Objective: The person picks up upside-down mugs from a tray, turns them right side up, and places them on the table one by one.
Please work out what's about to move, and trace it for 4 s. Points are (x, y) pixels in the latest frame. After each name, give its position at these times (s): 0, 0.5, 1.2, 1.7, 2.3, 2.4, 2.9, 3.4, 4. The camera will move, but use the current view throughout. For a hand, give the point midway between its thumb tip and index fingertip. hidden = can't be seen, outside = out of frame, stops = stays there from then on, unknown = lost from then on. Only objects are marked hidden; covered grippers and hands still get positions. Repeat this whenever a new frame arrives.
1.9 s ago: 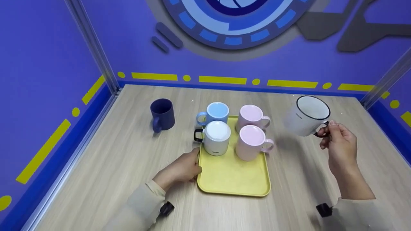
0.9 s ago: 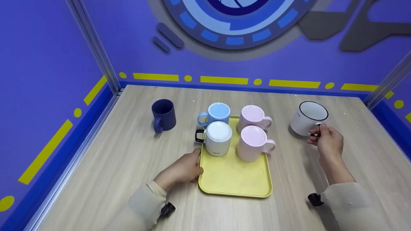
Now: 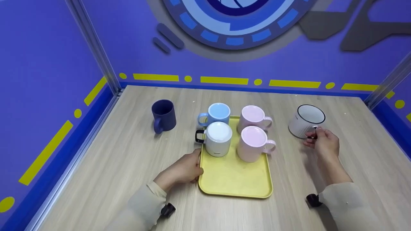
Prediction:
left hand: (204, 161) (204, 161) (202, 160) (205, 164) (234, 162) (237, 161) (246, 153) (250, 144) (251, 144)
right hand: (316, 132) (317, 132) (323, 136) (311, 142) (290, 146) (287, 147) (276, 145) (270, 145) (270, 144)

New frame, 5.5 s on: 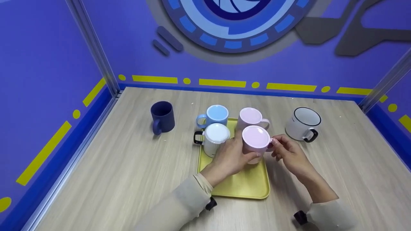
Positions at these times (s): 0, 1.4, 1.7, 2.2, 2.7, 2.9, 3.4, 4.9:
pink mug: (254, 144) (240, 160) (238, 162) (237, 162) (237, 162) (236, 160) (237, 158) (234, 160)
left hand: (253, 143) (238, 158) (237, 160) (236, 162) (225, 162) (225, 168) (228, 166) (237, 161)
right hand: (272, 144) (257, 160) (256, 162) (257, 166) (257, 167) (257, 166) (258, 165) (256, 174)

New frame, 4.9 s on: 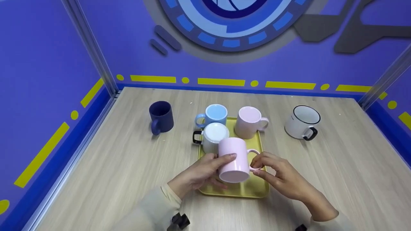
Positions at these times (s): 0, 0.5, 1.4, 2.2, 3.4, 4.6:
pink mug: (233, 160) (232, 160) (234, 161) (234, 160) (238, 162) (241, 162)
left hand: (237, 160) (235, 161) (237, 162) (237, 159) (241, 165) (211, 165)
right hand: (255, 174) (261, 157) (259, 159) (258, 160) (259, 167) (264, 166)

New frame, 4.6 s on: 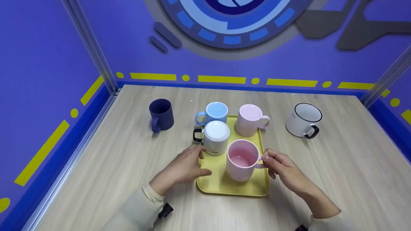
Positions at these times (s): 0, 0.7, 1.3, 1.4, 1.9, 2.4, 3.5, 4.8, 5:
pink mug: (242, 160) (242, 161) (242, 159) (242, 158) (243, 157) (253, 150) (283, 131) (282, 123) (281, 123)
left hand: (211, 163) (203, 159) (202, 158) stops
right hand: (264, 164) (265, 163) (265, 161) (265, 161) (267, 161) (276, 156) (298, 142) (291, 135) (291, 134)

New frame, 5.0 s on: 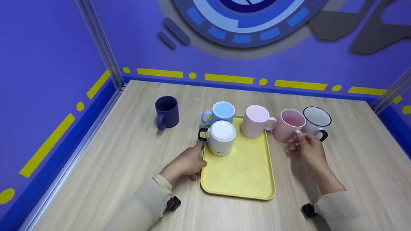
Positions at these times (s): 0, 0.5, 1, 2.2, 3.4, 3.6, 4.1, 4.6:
left hand: (207, 155) (207, 155) (207, 155) (206, 150) (208, 132) (208, 132) (209, 133) (208, 136)
right hand: (298, 137) (297, 136) (298, 135) (278, 144) (234, 142) (229, 142) stops

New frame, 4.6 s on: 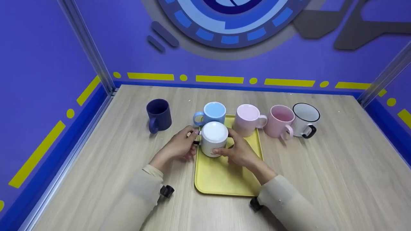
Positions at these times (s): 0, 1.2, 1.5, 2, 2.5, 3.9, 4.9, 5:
white ribbed mug with square black handle: (214, 139) (234, 148) (239, 153) stops
left hand: (201, 137) (219, 147) (221, 154) (220, 158) (220, 160) (220, 163) (218, 157) (217, 151)
right hand: (219, 142) (240, 151) (244, 157) (245, 159) (248, 158) (250, 154) (243, 157) (243, 156)

